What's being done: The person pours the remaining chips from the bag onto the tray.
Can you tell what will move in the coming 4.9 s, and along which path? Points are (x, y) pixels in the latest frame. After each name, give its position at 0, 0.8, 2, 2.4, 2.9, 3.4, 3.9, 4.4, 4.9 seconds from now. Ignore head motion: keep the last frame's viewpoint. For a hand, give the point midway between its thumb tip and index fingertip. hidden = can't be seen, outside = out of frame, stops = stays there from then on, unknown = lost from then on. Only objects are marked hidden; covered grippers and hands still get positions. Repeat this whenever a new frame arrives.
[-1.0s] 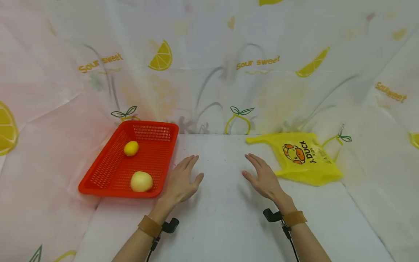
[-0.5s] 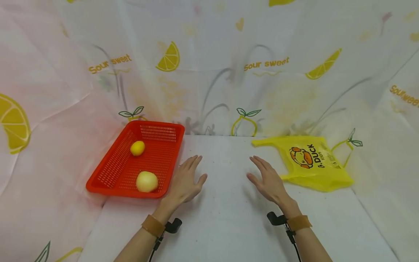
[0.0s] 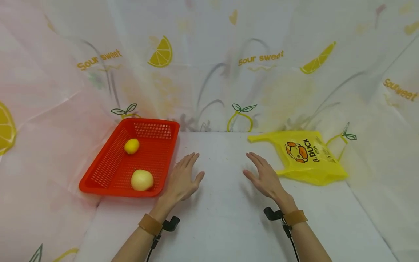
yellow plastic bag with duck print: (306, 156) (306, 156) (306, 156) (306, 156) (302, 153) (304, 154) (302, 154) (290, 152) (286, 156)
left hand: (197, 164) (197, 167) (196, 168) (194, 169) (192, 171) (193, 172) (195, 173) (197, 173) unknown
right hand: (242, 164) (263, 154) (277, 149) (278, 151) (278, 151) (290, 150) (289, 155) (285, 151) (282, 153)

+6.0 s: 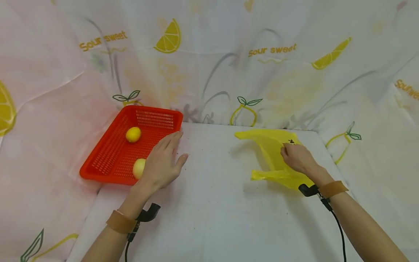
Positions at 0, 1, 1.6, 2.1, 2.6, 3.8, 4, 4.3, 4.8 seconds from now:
small yellow lemon: (133, 135) (133, 135) (133, 135) (137, 132) (139, 137) (146, 132) (147, 130) (151, 126) (164, 125)
left hand: (182, 145) (150, 130) (138, 125) (138, 129) (139, 135) (148, 131) (149, 129) (154, 125) (168, 123)

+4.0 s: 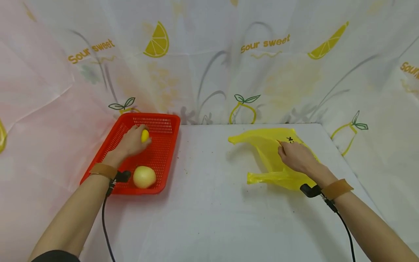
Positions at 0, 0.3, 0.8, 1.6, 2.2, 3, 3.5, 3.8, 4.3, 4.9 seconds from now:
yellow plastic bag with duck print: (278, 158) (278, 158) (278, 158) (277, 159) (274, 161) (262, 164) (254, 165) stops
small yellow lemon: (143, 136) (147, 133) (159, 130) (181, 134) (210, 143) (228, 155) (234, 161) (237, 162) (242, 164) hidden
left hand: (145, 135) (149, 131) (163, 128) (187, 131) (216, 143) (234, 154) (240, 162) (242, 165) stops
right hand: (279, 153) (279, 153) (279, 153) (278, 153) (275, 154) (263, 156) (256, 156) stops

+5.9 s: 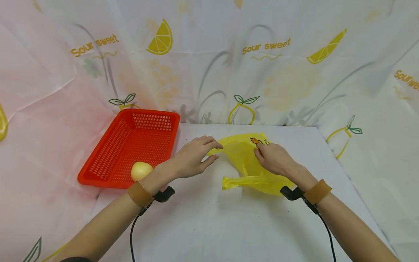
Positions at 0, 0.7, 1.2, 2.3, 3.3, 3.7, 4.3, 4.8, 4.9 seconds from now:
pale yellow round apple: (141, 172) (141, 172) (141, 172) (143, 173) (144, 162) (149, 153) (174, 153) (212, 157) (217, 157)
left hand: (216, 154) (166, 142) (150, 148) (149, 173) (148, 165) (152, 157) (177, 157) (215, 160) (220, 160)

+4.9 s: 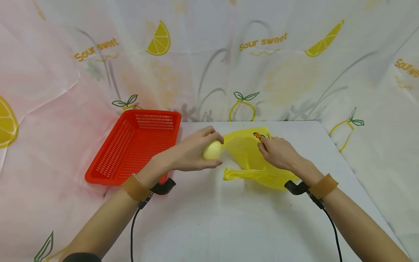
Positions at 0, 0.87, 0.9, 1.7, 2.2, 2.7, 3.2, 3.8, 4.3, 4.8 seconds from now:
yellow plastic bag with duck print: (257, 158) (263, 160) stops
pale yellow round apple: (212, 151) (250, 155) (250, 155) (257, 158) hidden hidden hidden hidden hidden hidden
left hand: (219, 155) (254, 160) (254, 160) (259, 161) (261, 157) (253, 160) (244, 163) (230, 146) (215, 138) (222, 142)
right hand: (259, 149) (266, 148) (267, 148) (266, 147) (269, 147) (271, 147) (270, 146) (270, 146) (271, 147) (273, 147)

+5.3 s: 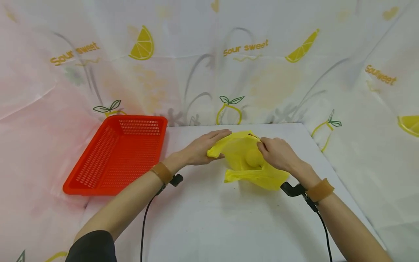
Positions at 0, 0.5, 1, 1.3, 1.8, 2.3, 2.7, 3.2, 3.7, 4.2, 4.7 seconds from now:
yellow plastic bag with duck print: (253, 161) (253, 161) (250, 162) (248, 167) (238, 168) (237, 164) (238, 163) (237, 160) (226, 153) (222, 159) (216, 165)
left hand: (224, 145) (232, 144) (213, 147) (207, 143) (197, 139) (195, 139) (194, 140) (191, 142) (190, 140) (195, 141) (194, 141)
right hand: (259, 149) (259, 149) (250, 150) (247, 149) (229, 155) (205, 184) (205, 206) (210, 195) (220, 169) (227, 155) (228, 149)

